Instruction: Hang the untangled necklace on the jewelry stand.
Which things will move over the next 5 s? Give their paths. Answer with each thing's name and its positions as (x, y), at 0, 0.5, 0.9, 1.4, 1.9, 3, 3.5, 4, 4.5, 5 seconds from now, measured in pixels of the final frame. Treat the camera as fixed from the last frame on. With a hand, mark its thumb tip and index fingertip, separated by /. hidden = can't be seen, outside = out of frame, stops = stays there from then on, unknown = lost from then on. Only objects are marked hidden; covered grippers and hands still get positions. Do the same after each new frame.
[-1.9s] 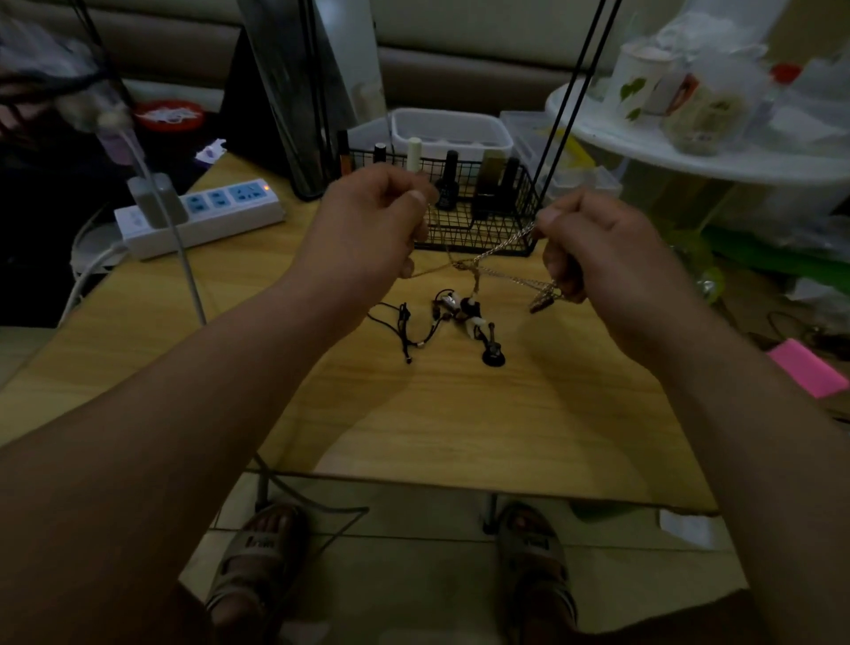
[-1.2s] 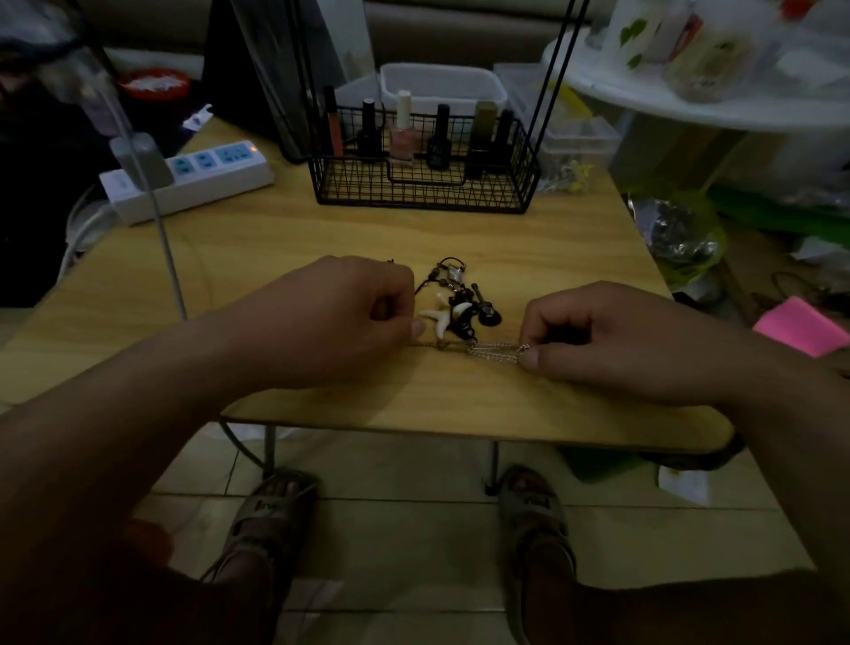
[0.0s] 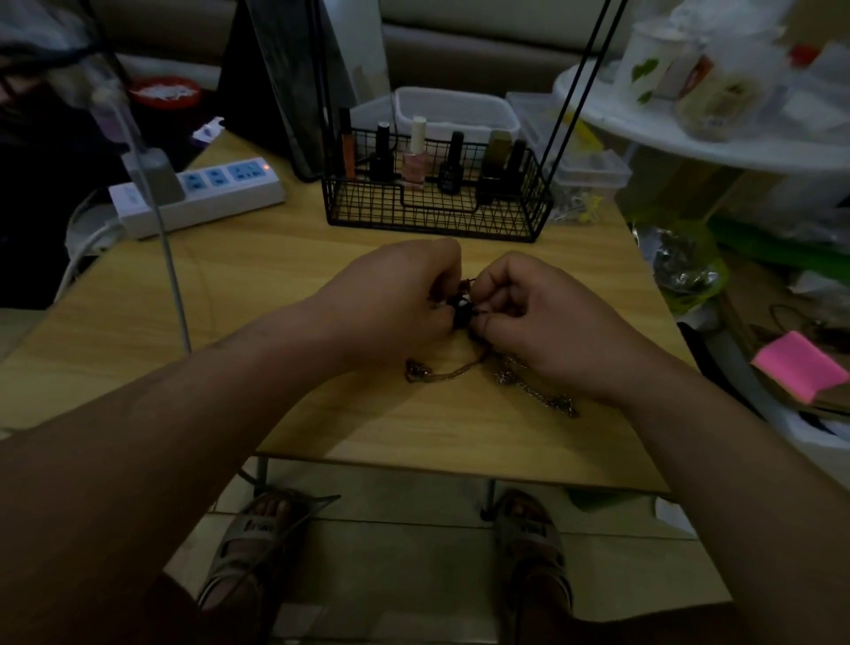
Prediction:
tangled bunch of black cord and metal chain necklaces: (464, 317) (465, 310) (461, 304) (452, 290) (454, 298) (455, 301) (466, 304) (465, 307) (475, 302) (476, 314)
left hand: (455, 311)/(453, 289) (436, 290)/(447, 274) (436, 260)/(454, 245) (416, 247)/(436, 233) (429, 244)/(451, 222) (450, 272)/(449, 266) (441, 268)/(457, 270) (449, 276)/(441, 277) (446, 287)/(441, 271) (460, 276)/(459, 286)
right hand: (472, 322)/(472, 301) (479, 322)/(476, 300) (469, 317)/(472, 295) (526, 270)/(506, 310) (525, 264)/(518, 317) (463, 284)/(465, 279) (482, 281)/(479, 269) (475, 261)/(467, 283) (495, 231)/(485, 245) (501, 231)/(485, 242)

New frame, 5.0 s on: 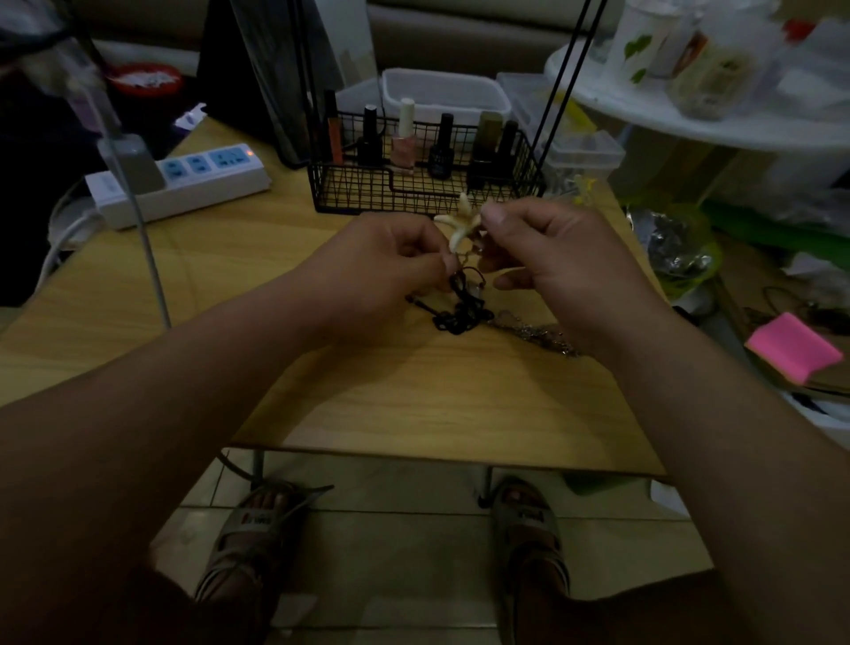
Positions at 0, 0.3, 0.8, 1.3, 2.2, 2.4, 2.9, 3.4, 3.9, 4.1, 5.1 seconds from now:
tangled bunch of black cord and metal chain necklaces: (467, 299) (449, 292) (466, 282) (503, 294) (469, 280) (446, 277) (457, 258) (512, 271) (518, 283) (512, 272) (519, 276)
left hand: (451, 261)/(450, 271) (412, 225)/(419, 233) (467, 279)/(469, 233) (453, 295)/(456, 294) (451, 272)/(439, 257) (420, 260)/(426, 244) (369, 214)/(381, 240) (446, 291)/(438, 239) (507, 294)/(517, 292) (514, 298)/(523, 272) (517, 283)/(524, 270)
right hand: (492, 214)/(475, 225) (482, 321)/(491, 305) (545, 247)/(546, 252) (609, 199)/(630, 209) (617, 195)/(613, 197) (615, 204)/(599, 209) (609, 206)/(590, 225) (614, 162)/(589, 185) (605, 172)/(578, 184) (608, 170)/(579, 182) (611, 188)/(597, 206)

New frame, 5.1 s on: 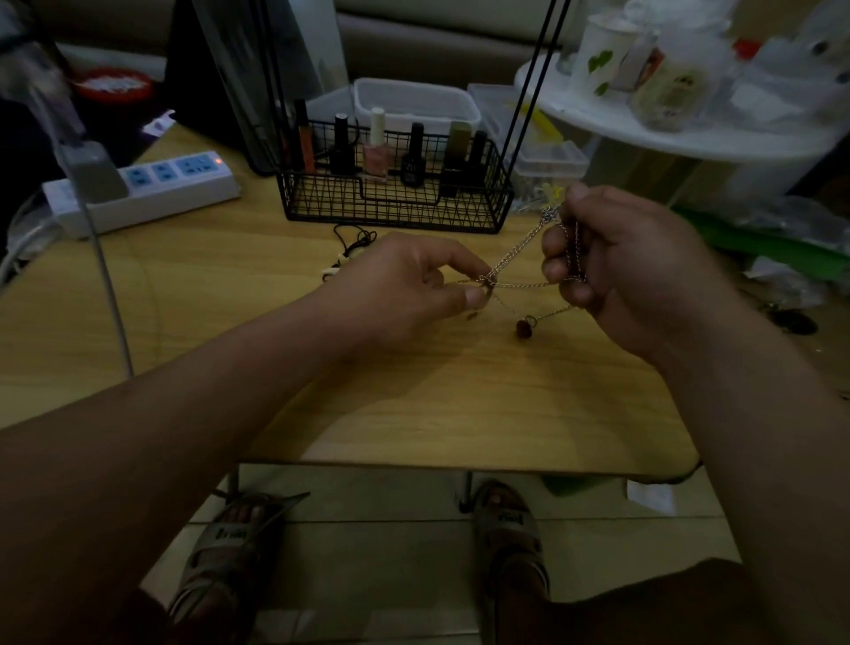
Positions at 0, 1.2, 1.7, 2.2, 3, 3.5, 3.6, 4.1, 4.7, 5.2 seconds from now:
tangled bunch of black cord and metal chain necklaces: (486, 282) (430, 299) (444, 275) (448, 293) (468, 301) (445, 313) (440, 320) (455, 310) (455, 309) (467, 302)
left hand: (483, 289)/(491, 276) (449, 250)/(445, 259) (439, 250)/(434, 259) (437, 262)/(436, 264) (441, 288)/(452, 308) (442, 286)/(448, 296) (439, 304)/(446, 301) (446, 307)/(448, 314) (446, 304)/(440, 317) (440, 280)/(436, 291)
right hand: (570, 196)/(558, 214) (455, 301)/(449, 286) (514, 214)/(514, 241) (512, 226)/(480, 224) (596, 210)/(578, 192) (521, 299)/(513, 299) (511, 304)/(504, 301) (492, 323)/(483, 311) (470, 304)/(471, 303) (512, 278)/(511, 304)

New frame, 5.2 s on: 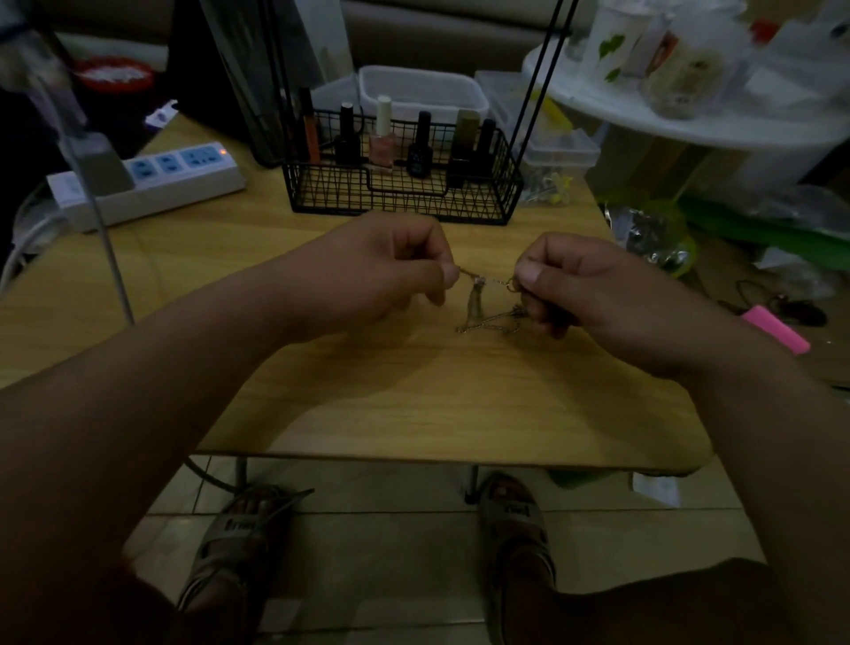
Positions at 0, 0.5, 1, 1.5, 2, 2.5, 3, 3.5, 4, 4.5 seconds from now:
tangled bunch of black cord and metal chain necklaces: (477, 295) (473, 288) (453, 285) (461, 282) (462, 282) (460, 288) (461, 291) (466, 284) (482, 283) (475, 279)
left hand: (450, 273)/(446, 284) (459, 236)/(459, 246) (449, 226)/(452, 237) (443, 271)/(443, 262) (456, 279)/(454, 279) (451, 262)/(450, 272) (451, 258)/(453, 275) (453, 263)/(451, 285) (461, 276)/(458, 280) (456, 276)/(452, 272)
right hand: (523, 271)/(522, 297) (490, 295)/(491, 302) (465, 287)/(464, 281) (499, 275)/(485, 278) (510, 277)/(488, 276) (493, 276)/(488, 280) (499, 252)/(491, 273) (516, 230)/(503, 246) (519, 223)/(513, 247) (480, 265)/(471, 277)

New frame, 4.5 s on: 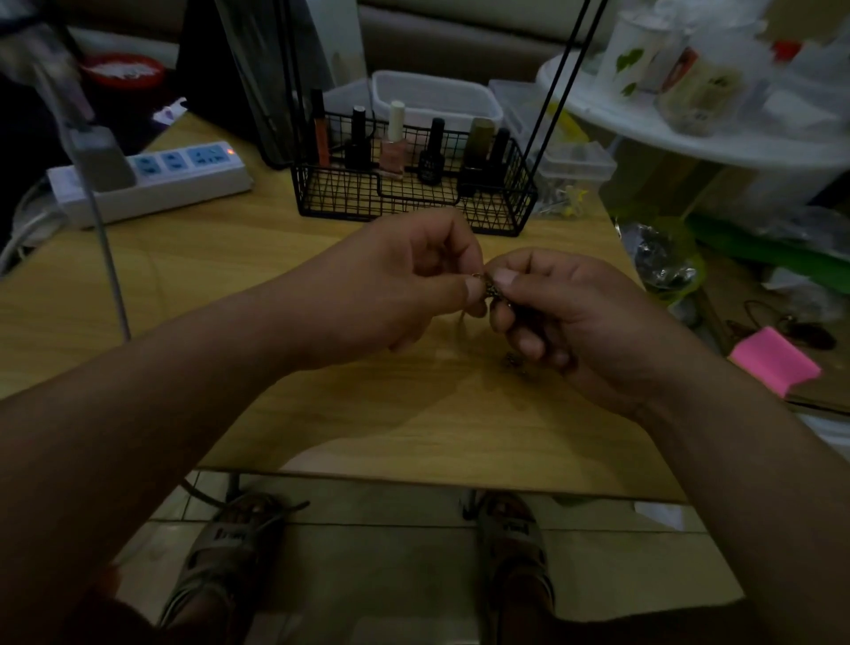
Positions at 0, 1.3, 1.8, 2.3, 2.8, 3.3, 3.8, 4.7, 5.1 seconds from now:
tangled bunch of black cord and metal chain necklaces: (490, 293) (462, 292) (460, 295) (499, 275) (525, 289) (404, 337) (403, 333) (431, 305) (432, 319)
left hand: (471, 289)/(466, 284) (461, 259)/(461, 280) (458, 260)/(457, 276) (475, 267)/(497, 269) (502, 291)/(501, 302) (446, 286)/(475, 282) (443, 278)/(486, 250) (428, 320)/(439, 293) (422, 311)/(441, 294)
right hand: (495, 277)/(485, 290) (481, 307)/(466, 340) (550, 224)/(526, 259) (657, 56)/(629, 96) (607, 125)/(570, 142) (537, 306)/(517, 316) (433, 349)/(437, 337) (517, 244)/(555, 282) (473, 306)/(481, 306)

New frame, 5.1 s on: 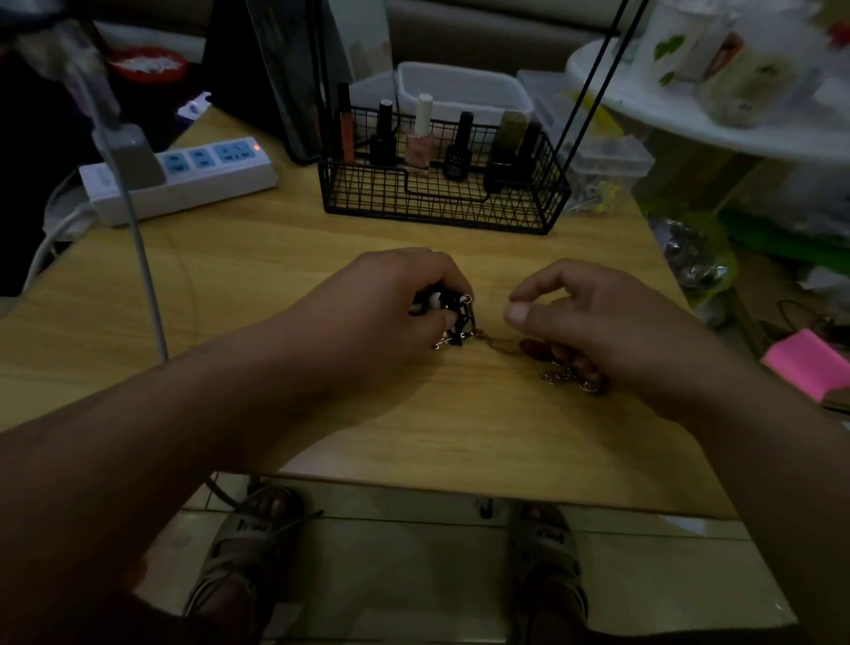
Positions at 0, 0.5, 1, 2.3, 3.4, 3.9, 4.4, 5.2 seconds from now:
tangled bunch of black cord and metal chain necklaces: (462, 322) (444, 313) (436, 310) (439, 307) (459, 300) (465, 295) (464, 278) (475, 290)
left hand: (452, 314)/(471, 297) (429, 302)/(470, 264) (421, 287)/(466, 233) (441, 300)/(468, 219) (439, 266)/(459, 272) (459, 269)/(437, 249) (464, 275)/(444, 259) (474, 277)/(470, 280)
right hand: (506, 310)/(513, 309) (499, 344)/(502, 339) (489, 316)/(496, 318) (460, 274)/(465, 303) (481, 259)/(481, 286) (486, 246)/(487, 266) (478, 252)/(476, 270) (490, 269)/(489, 280)

